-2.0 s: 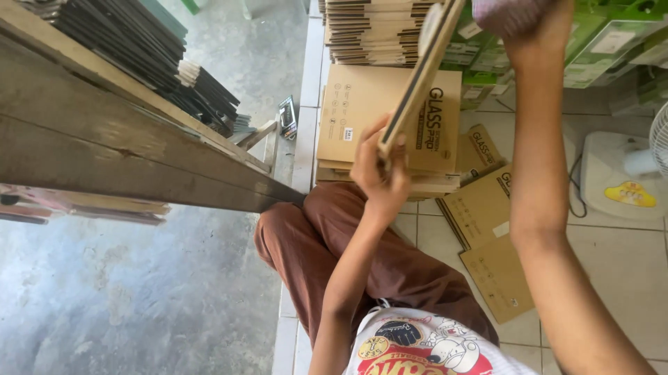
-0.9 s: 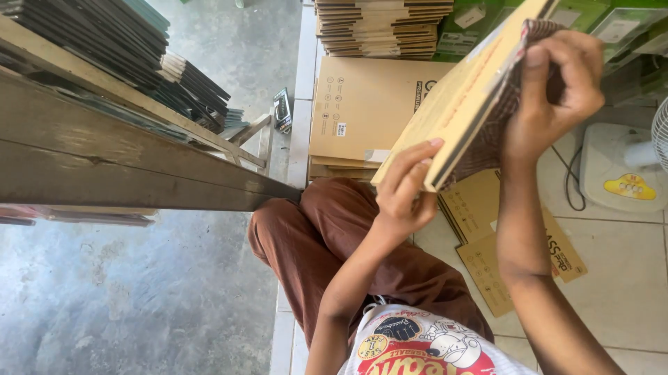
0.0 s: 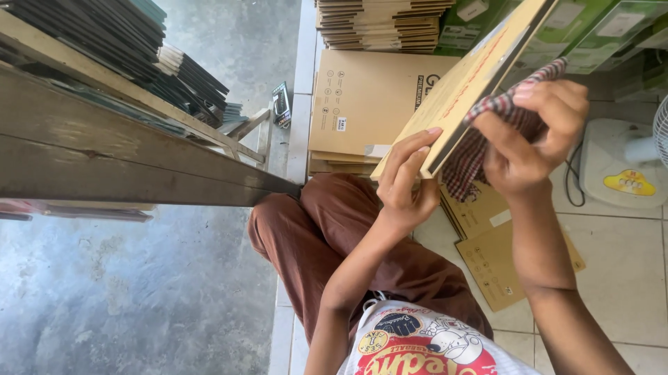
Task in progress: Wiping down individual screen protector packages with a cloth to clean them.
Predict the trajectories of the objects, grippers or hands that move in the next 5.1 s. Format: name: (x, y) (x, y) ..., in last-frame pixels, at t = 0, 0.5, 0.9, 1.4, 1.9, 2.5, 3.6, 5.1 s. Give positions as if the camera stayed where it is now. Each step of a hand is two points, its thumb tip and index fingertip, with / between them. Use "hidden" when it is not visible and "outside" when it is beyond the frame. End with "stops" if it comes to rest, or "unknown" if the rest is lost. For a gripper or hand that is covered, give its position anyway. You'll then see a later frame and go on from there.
brown cardboard screen protector package: (467, 89) (466, 90) (480, 84) (489, 66) (491, 63) (489, 65) (493, 67) (480, 66)
red checkered cloth: (491, 133) (468, 161) (478, 154) (498, 109) (512, 76) (512, 75) (467, 148) (523, 85)
left hand: (422, 170)/(424, 150) (423, 167)/(424, 149) (424, 171)/(427, 156) (427, 155)/(426, 149) (425, 147)/(423, 144) (431, 147)/(419, 145) (423, 167)/(420, 156) (424, 155)/(421, 147)
right hand: (466, 117)/(477, 116) (464, 123)/(469, 121) (497, 92)/(495, 91) (547, 27)/(531, 25) outside outside (480, 104)/(478, 95) (541, 20)/(525, 27)

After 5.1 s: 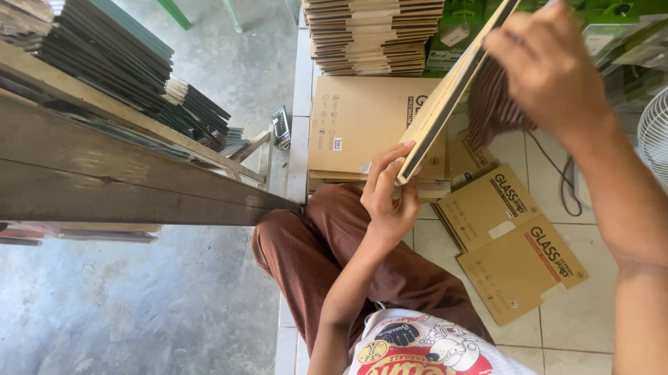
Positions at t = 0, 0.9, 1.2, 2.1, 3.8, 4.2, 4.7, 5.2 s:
brown cardboard screen protector package: (452, 89) (455, 81) (462, 85) (462, 79) (458, 77) (455, 83) (443, 78) (448, 82)
red checkered cloth: (494, 104) (463, 133) (507, 79) (507, 71) hidden (511, 48) (436, 148) (407, 180)
left hand: (408, 169)/(404, 162) (408, 170)/(400, 163) (412, 171)/(405, 163) (414, 170)/(408, 162) (411, 162)/(398, 154) (407, 165)/(396, 159) (393, 163)/(385, 148) (394, 171)/(390, 151)
right hand: (504, 48)/(490, 54) (471, 93)/(463, 87) (518, 31)/(507, 23) (530, 17)/(512, 13) unknown

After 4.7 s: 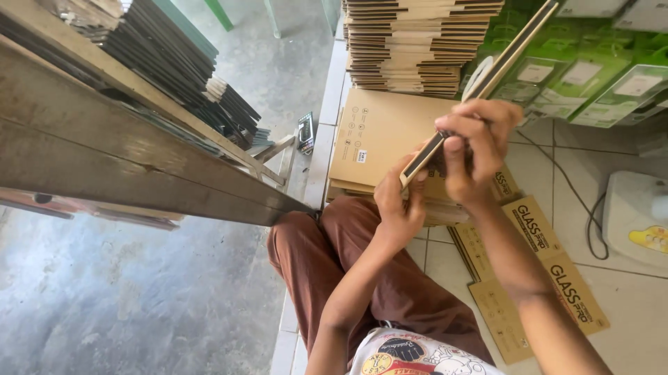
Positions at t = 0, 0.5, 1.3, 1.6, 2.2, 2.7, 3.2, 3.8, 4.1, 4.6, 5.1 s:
brown cardboard screen protector package: (482, 89) (487, 93) (478, 105) (475, 97) (474, 93) (485, 95) (504, 94) (498, 111) (503, 109) stops
red checkered cloth: (468, 156) (436, 185) (435, 206) (437, 174) (435, 209) (433, 207) (455, 187) (516, 144) (499, 166) (520, 152) (521, 153)
left hand: (421, 168)/(415, 153) (421, 176)/(420, 156) (423, 179)/(427, 153) (421, 170)/(422, 145) (417, 164)/(417, 142) (426, 168)/(429, 145) (438, 168)/(434, 154) (441, 183)/(444, 163) (442, 184)/(447, 162) (451, 184)/(457, 164) (448, 187)/(455, 164)
right hand: (448, 135)/(440, 125) (425, 170)/(428, 168) (425, 170)/(425, 168) (430, 142)/(431, 139) (426, 149)/(423, 146) (419, 158)/(419, 154) (478, 142)/(470, 142) (539, 101)/(530, 101) (521, 117)/(517, 114) (563, 88)/(554, 85) (567, 83)/(552, 88)

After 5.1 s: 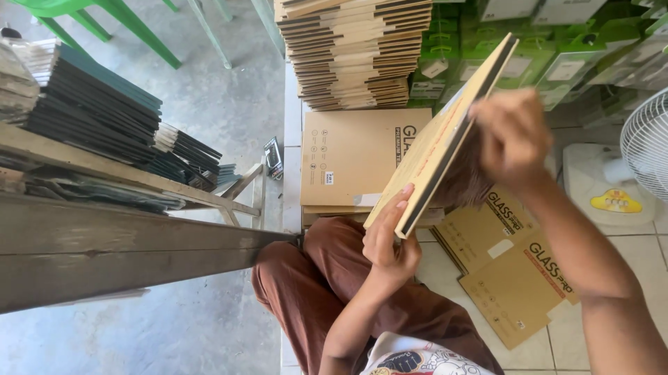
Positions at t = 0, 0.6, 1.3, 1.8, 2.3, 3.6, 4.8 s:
brown cardboard screen protector package: (443, 141) (433, 138) (379, 137) (390, 132) (412, 134) (441, 113) (394, 113)
red checkered cloth: (467, 175) (464, 105) (376, 208) (412, 173) (461, 77) (409, 168) (367, 171)
left hand: (405, 219)/(405, 200) (416, 215)/(404, 198) (349, 216)/(347, 186) (356, 190)/(355, 172) (374, 211)/(371, 186) (384, 190)/(380, 168) (342, 164)/(369, 141)
right hand: (492, 107)/(481, 112) (478, 47)/(468, 44) (397, 181)/(397, 165) (419, 169)/(413, 168) (469, 92)/(466, 88) (338, 232)/(337, 212) (392, 157)/(397, 135)

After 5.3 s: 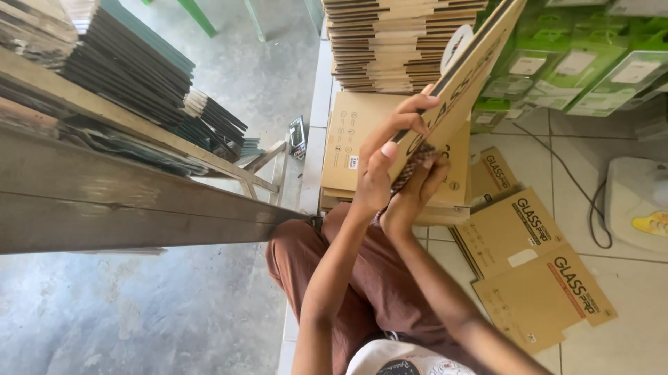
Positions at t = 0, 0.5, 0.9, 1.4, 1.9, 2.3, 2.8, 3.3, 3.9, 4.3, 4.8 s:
brown cardboard screen protector package: (454, 96) (451, 93) (443, 102) (450, 100) (444, 91) (457, 96) (489, 80) (430, 89) (427, 91) (418, 97) (413, 96)
red checkered cloth: (411, 169) (399, 192) (495, 32) (469, 60) (445, 124) (474, 108) (480, 103) (429, 105) (421, 135) (434, 146) (437, 79)
left hand: (390, 146)/(422, 140) (387, 141)/(414, 135) (388, 132)/(421, 120) (396, 135)/(426, 86) (382, 128)/(412, 82) (396, 134)/(429, 96) (419, 145)/(458, 114) (374, 131)/(407, 113) (367, 132)/(396, 116) (363, 139)/(385, 122) (378, 149)/(387, 139)
right hand: (433, 156)/(430, 145) (420, 169)/(420, 163) (507, 25)/(533, 4) (500, 28)/(511, 11) (449, 118)/(453, 110) (473, 114)/(472, 107) (481, 104)/(501, 97) (451, 78)/(453, 74) (432, 122)/(430, 117) (436, 131)/(436, 124) (442, 80)/(445, 72)

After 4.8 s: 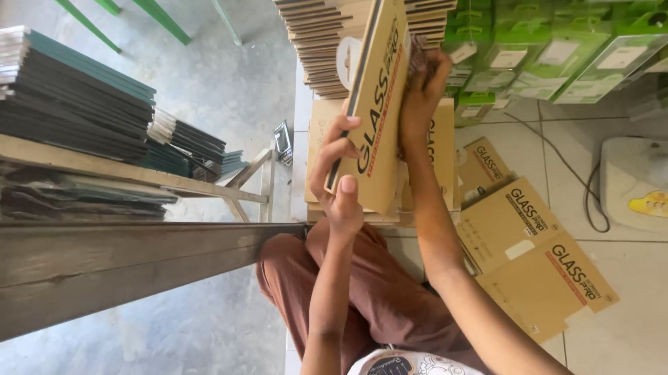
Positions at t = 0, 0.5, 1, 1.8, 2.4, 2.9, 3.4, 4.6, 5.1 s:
brown cardboard screen protector package: (378, 109) (385, 97) (379, 104) (414, 76) (414, 88) (376, 116) (391, 125) (408, 140) (394, 148)
red checkered cloth: (415, 73) (407, 98) (380, 110) (426, 142) (416, 174) (431, 134) (398, 122) (383, 184) (439, 166)
left hand: (341, 173)/(356, 155) (380, 179)/(381, 164) (333, 199)/(357, 168) (332, 49)/(361, 58) (324, 77)/(352, 77) (304, 125)/(333, 114) (360, 170)/(357, 163) (328, 209)/(372, 157) (355, 156)/(360, 148)
right hand: (421, 74)/(423, 64) (409, 93)/(410, 90) (388, 108)/(397, 101) (421, 122)/(428, 114) (446, 146)/(453, 151) (451, 88)/(468, 84) (387, 135)/(395, 126) (377, 187)/(383, 167) (443, 131)/(443, 122)

